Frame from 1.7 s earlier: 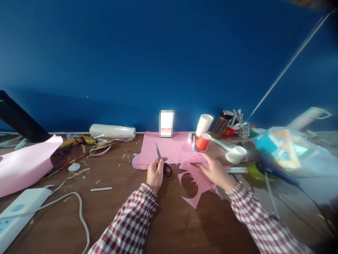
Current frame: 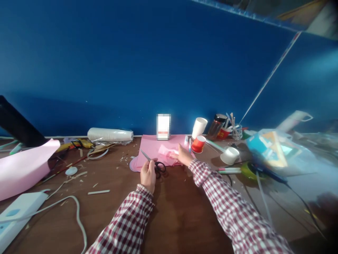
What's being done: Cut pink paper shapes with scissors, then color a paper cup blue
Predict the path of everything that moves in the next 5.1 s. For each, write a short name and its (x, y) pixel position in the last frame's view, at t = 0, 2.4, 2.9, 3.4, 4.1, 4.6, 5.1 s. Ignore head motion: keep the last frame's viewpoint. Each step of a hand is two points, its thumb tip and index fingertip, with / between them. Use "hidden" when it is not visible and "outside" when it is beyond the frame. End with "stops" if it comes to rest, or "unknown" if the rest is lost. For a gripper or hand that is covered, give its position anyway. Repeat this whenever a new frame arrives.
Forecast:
red paper cup: (198, 145) (198, 145) (198, 145) (198, 145) (186, 142) (181, 144) (203, 140)
right hand: (172, 153)/(176, 146) (196, 192)/(191, 189) (171, 161)/(171, 158) unknown

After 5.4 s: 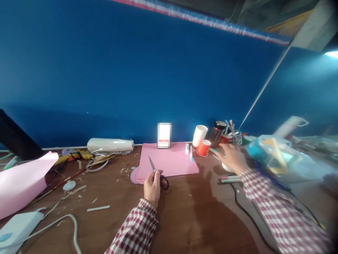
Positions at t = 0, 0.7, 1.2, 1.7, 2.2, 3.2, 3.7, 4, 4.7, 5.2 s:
white paper cup: (227, 166) (181, 185) (175, 188) stops
white paper cup: (200, 133) (200, 133) (198, 133) (198, 133) (199, 133) (199, 133) (201, 131) (205, 125) (200, 190) (199, 190)
right hand: (216, 153)/(218, 145) (185, 188)/(178, 173) (199, 133)/(198, 130) (202, 135)/(198, 131) (201, 133)/(198, 127) (203, 134)/(199, 129) (205, 131)/(202, 125) (211, 128)/(208, 124) (203, 174)/(202, 175) (199, 196)/(203, 173)

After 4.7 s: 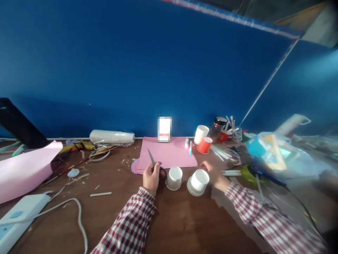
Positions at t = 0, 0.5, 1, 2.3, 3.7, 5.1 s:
black-handled scissors: (155, 166) (155, 166) (147, 163) (188, 157) stops
white paper cup: (198, 182) (197, 182) (173, 174) stops
white marker with blue end: (191, 147) (191, 147) (191, 147) (191, 147) (189, 154) (178, 178)
blue marker cap: (190, 153) (190, 153) (190, 153) (190, 153) (192, 169) (202, 171)
left hand: (160, 162)/(161, 163) (158, 161)/(161, 163) (148, 160)/(153, 160) (178, 179)/(172, 164) (165, 169)/(160, 157) (176, 183)/(180, 177)
right hand: (201, 168)/(200, 168) (197, 187)/(201, 166) (171, 184)/(174, 161) (193, 158)/(194, 159) (191, 160)/(188, 161) (201, 173)/(199, 171)

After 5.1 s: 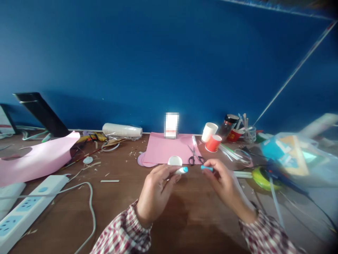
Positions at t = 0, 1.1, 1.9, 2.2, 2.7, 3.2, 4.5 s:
white paper cup: hidden hidden hidden hidden (168, 175) (172, 167) (155, 145)
white paper cup: (175, 162) (173, 168) (172, 168) (173, 168) (171, 161) (182, 151) (186, 158)
white marker with blue end: (181, 171) (192, 166) (181, 174) (181, 175) (183, 167) (196, 161) (198, 167)
blue marker cap: (207, 168) (217, 162) stops
left hand: (179, 176)/(184, 170) (178, 180)/(169, 157) (176, 180)/(168, 158) (176, 179)/(169, 159) (179, 176)/(171, 162) (174, 176)/(170, 161) (159, 152)/(152, 144)
right hand: (206, 170)/(204, 167) (183, 163)/(181, 153) (171, 174)/(173, 162) (171, 174)/(173, 162) (173, 160)/(173, 148) (185, 154)/(190, 138) (187, 160)/(191, 146)

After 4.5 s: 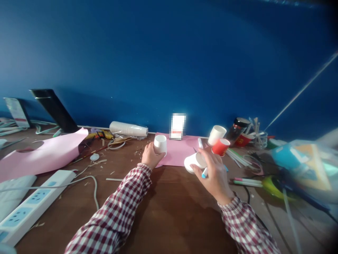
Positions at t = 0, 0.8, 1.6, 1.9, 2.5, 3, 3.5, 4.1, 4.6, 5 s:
white paper cup: (194, 162) (194, 166) (177, 163) (177, 163) (181, 169) stops
white marker with blue end: (205, 172) (209, 174) (206, 160) (213, 157) (203, 169) (206, 168) (204, 172) (203, 174) (208, 173) (205, 173)
left hand: (164, 153)/(157, 145) (185, 171)/(174, 148) (179, 168)/(177, 159) (174, 165)/(177, 159) (177, 166)/(184, 165) (174, 164)/(185, 164) (174, 163)/(183, 163) stops
right hand: (194, 164)/(199, 149) (193, 170)/(201, 154) (201, 162)/(198, 155) (206, 159)/(203, 160) (195, 167)/(197, 167) (195, 165)/(194, 164) (191, 171)/(191, 171) (191, 172)/(190, 172) (194, 170)/(194, 171) (191, 172)/(191, 172)

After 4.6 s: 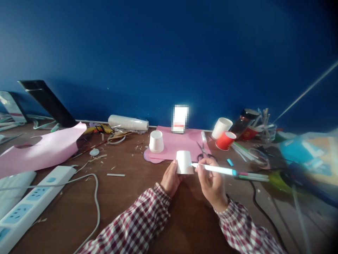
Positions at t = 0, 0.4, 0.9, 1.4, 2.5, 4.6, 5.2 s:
white marker with blue end: (214, 169) (210, 169) (210, 169) (209, 169) (214, 170) (206, 169) (207, 168)

